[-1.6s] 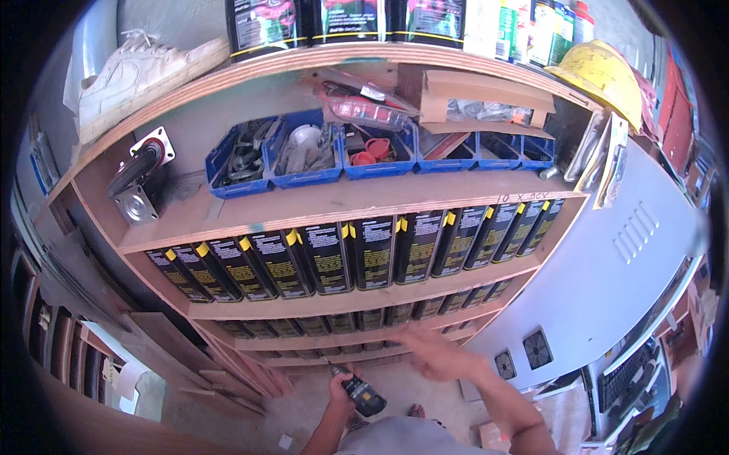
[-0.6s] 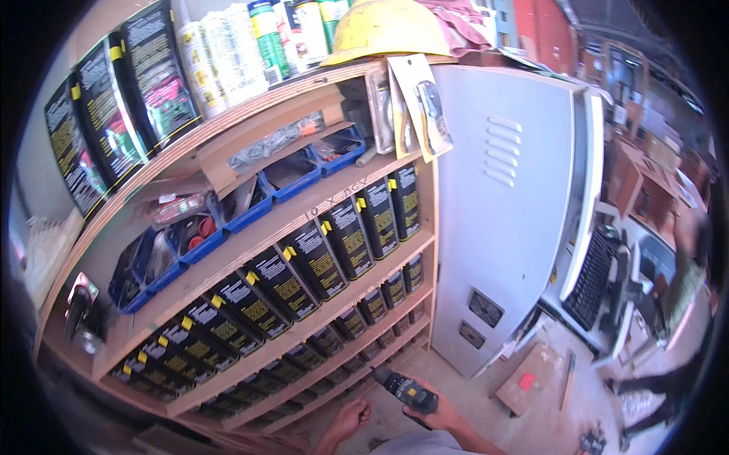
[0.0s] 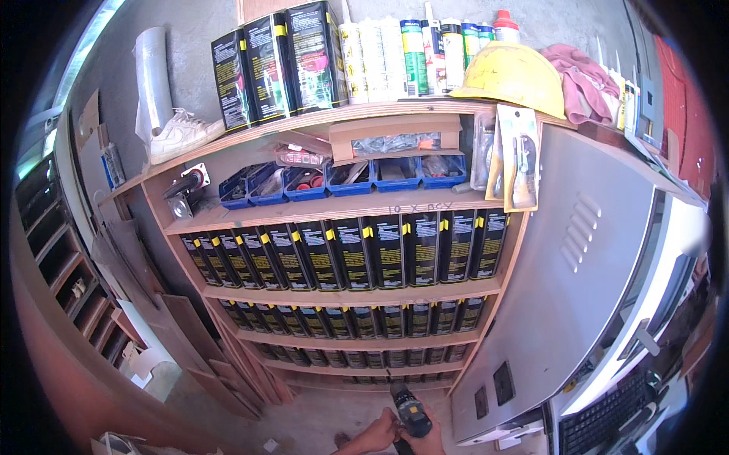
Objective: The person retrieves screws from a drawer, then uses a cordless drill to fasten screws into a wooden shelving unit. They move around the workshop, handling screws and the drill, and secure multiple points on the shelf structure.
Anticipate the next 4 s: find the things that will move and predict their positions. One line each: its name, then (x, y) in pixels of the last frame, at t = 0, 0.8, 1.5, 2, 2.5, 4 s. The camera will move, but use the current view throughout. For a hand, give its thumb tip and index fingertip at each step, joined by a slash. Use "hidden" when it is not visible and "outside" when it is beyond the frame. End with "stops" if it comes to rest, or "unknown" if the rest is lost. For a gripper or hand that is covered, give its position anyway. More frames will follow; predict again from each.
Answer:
black and grey cordless drill: (411, 413) (408, 412) (423, 423) (435, 428) (446, 422) (321, 213)
small dark screw: hidden hidden hidden hidden (338, 355) (323, 125)
left hand: (398, 422)/(392, 423) (391, 440)/(396, 436) (332, 375)/(339, 376) (332, 360)/(337, 366) (336, 347)/(338, 353) (318, 128)/(332, 124)
right hand: (402, 426)/(402, 414) (401, 433)/(411, 398) (406, 439)/(418, 404) (417, 444)/(425, 403) (428, 441)/(438, 392) (317, 242)/(319, 162)

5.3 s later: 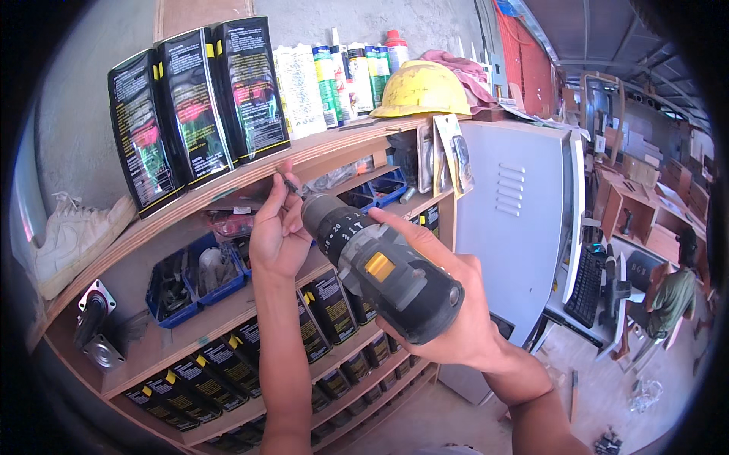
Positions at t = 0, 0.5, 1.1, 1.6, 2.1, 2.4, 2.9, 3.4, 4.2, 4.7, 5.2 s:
black and grey cordless drill: (385, 271) (428, 220) (433, 186) (436, 179) (430, 185) (426, 177) (423, 175) (496, 253) (495, 293) (507, 304) (506, 298)
small dark screw: (280, 173) (290, 168) (293, 162) (290, 163) (288, 163) (267, 173) (267, 173) hidden hidden hidden hidden
left hand: (273, 176)/(289, 160) (279, 170)/(292, 159) (279, 165)/(292, 155) (284, 164)/(295, 153) (282, 163)/(291, 152) (288, 170)/(299, 154) (294, 183)/(306, 171) (279, 183)/(259, 162) (265, 167)/(250, 169) (271, 176)/(257, 165) (263, 168)/(253, 165)
right hand: (388, 312)/(380, 216) (423, 267)/(415, 197) (435, 238)/(419, 199) (438, 236)/(416, 200) (429, 237)/(413, 206) (427, 232)/(409, 198) (424, 235)/(407, 198) (481, 292)/(488, 232) (497, 330)/(476, 273) (511, 335)/(488, 286) (513, 324)/(492, 287)

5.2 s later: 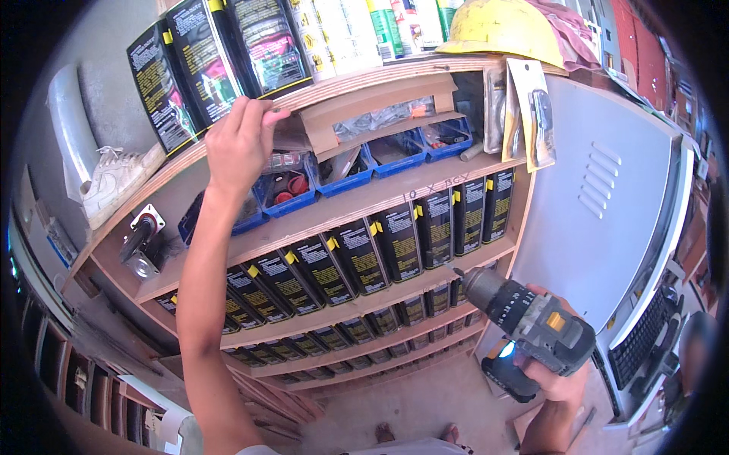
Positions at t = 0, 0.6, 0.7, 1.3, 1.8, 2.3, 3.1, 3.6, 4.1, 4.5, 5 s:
black and grey cordless drill: (535, 328) (529, 342) (527, 340) (503, 321) (485, 316) (356, 353) (416, 366) (339, 375) (219, 384) (198, 403) (160, 376)
small dark screw: hidden (405, 268) (404, 271) (367, 283) hidden hidden (225, 284) (188, 284) (136, 270) (147, 246) (167, 211)
left hand: (280, 109)/(268, 106) (289, 112)/(273, 106) (280, 121)/(265, 99) (283, 317)/(282, 311) (292, 252)/(289, 250) (266, 315)/(279, 313) (228, 293)/(238, 285) (190, 289)/(199, 286) (135, 281)/(142, 278) (139, 259)/(145, 256) (147, 243)/(150, 238)
right hand: (525, 366)/(527, 304) (513, 375)/(524, 303) (511, 377)/(523, 302) (492, 359)/(489, 294) (465, 359)/(485, 288) (328, 393)/(383, 315) (399, 407)/(438, 315) (320, 411)/(365, 326) (203, 400)/(238, 357) (182, 381)/(226, 379) (160, 378)/(160, 346)

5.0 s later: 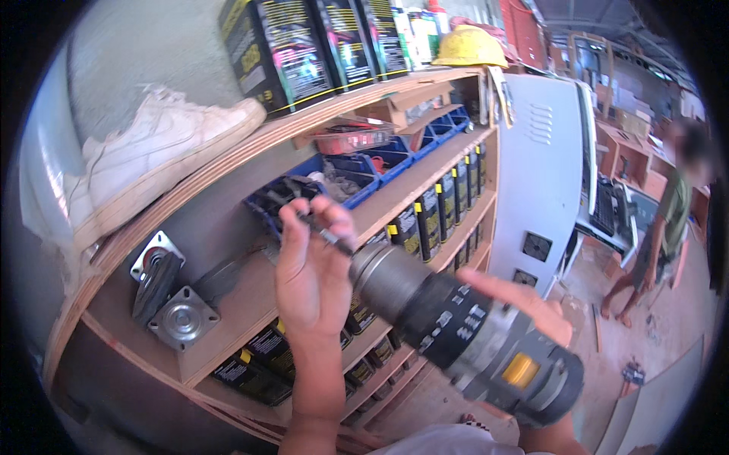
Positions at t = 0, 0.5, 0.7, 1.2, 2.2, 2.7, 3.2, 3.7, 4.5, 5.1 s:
black and grey cordless drill: (478, 341) (479, 251) (485, 240) (488, 224) (525, 166) (533, 204) (527, 189) (525, 176) (535, 129) (546, 112)
small dark screw: (294, 174) (327, 130) (326, 126) (323, 125) (330, 118) (352, 121) (340, 113) (341, 115) (342, 109) hidden
left hand: (272, 220)/(293, 202) (326, 142)/(328, 130) (329, 139)/(326, 130) (322, 132)/(331, 125) (327, 119)/(343, 110) (358, 125)/(372, 116) (346, 119)/(359, 109) (346, 119)/(358, 110) (342, 119)/(355, 110) (341, 107)/(340, 95)
right hand: (454, 371)/(462, 288) (463, 303)/(465, 204) (461, 286)/(476, 178) (467, 271)/(473, 171) (517, 225)/(509, 179) (519, 251)/(514, 200) (513, 239)/(507, 205) (514, 229)/(507, 200) (541, 180)/(524, 155) (531, 137)/(528, 140)

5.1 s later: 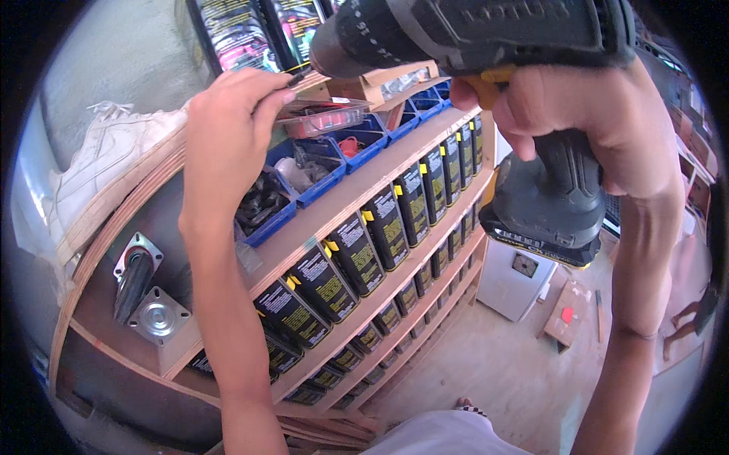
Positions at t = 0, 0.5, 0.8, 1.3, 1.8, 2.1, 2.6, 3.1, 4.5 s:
black and grey cordless drill: (524, 74) (533, 86) (521, 63) (512, 46) (515, 35) (509, 38) (510, 33) (506, 40) (506, 44)
left hand: (282, 92)/(281, 79) (276, 85)/(277, 78) (276, 86)/(276, 77) (273, 90)/(273, 79) (278, 88)/(274, 81) (278, 87)/(273, 81) (276, 90)/(271, 81) (277, 92)/(283, 82) (240, 121)/(227, 107)
right hand: (500, 110)/(501, 114) (504, 93)/(478, 82) (509, 87)/(476, 75) (510, 93)/(474, 76) (502, 78)/(452, 47) (525, 79)/(479, 50) (527, 73)/(509, 74) (506, 83)/(481, 66) (521, 104)/(506, 93)

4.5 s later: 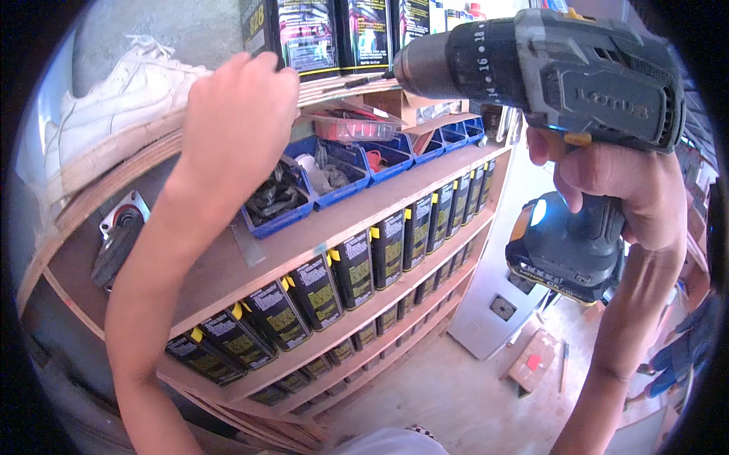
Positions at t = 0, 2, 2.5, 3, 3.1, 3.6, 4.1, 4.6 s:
black and grey cordless drill: (575, 119) (499, 57) (553, 132) (548, 134) (546, 137) (592, 274) (598, 355) (609, 394)
left hand: (282, 105)/(273, 85) (275, 95)/(297, 76) (294, 105)/(317, 77) (292, 104)/(319, 80) (292, 105)/(318, 79) (367, 250)/(356, 220) (514, 369)/(513, 326) (390, 407)/(390, 403)
right hand: (574, 175)/(561, 160) (501, 164)/(491, 152) (543, 196)/(529, 172) (535, 184)/(516, 147) (534, 190)/(521, 154) (573, 307)/(575, 250) (598, 358)/(588, 338) (615, 387)/(616, 386)

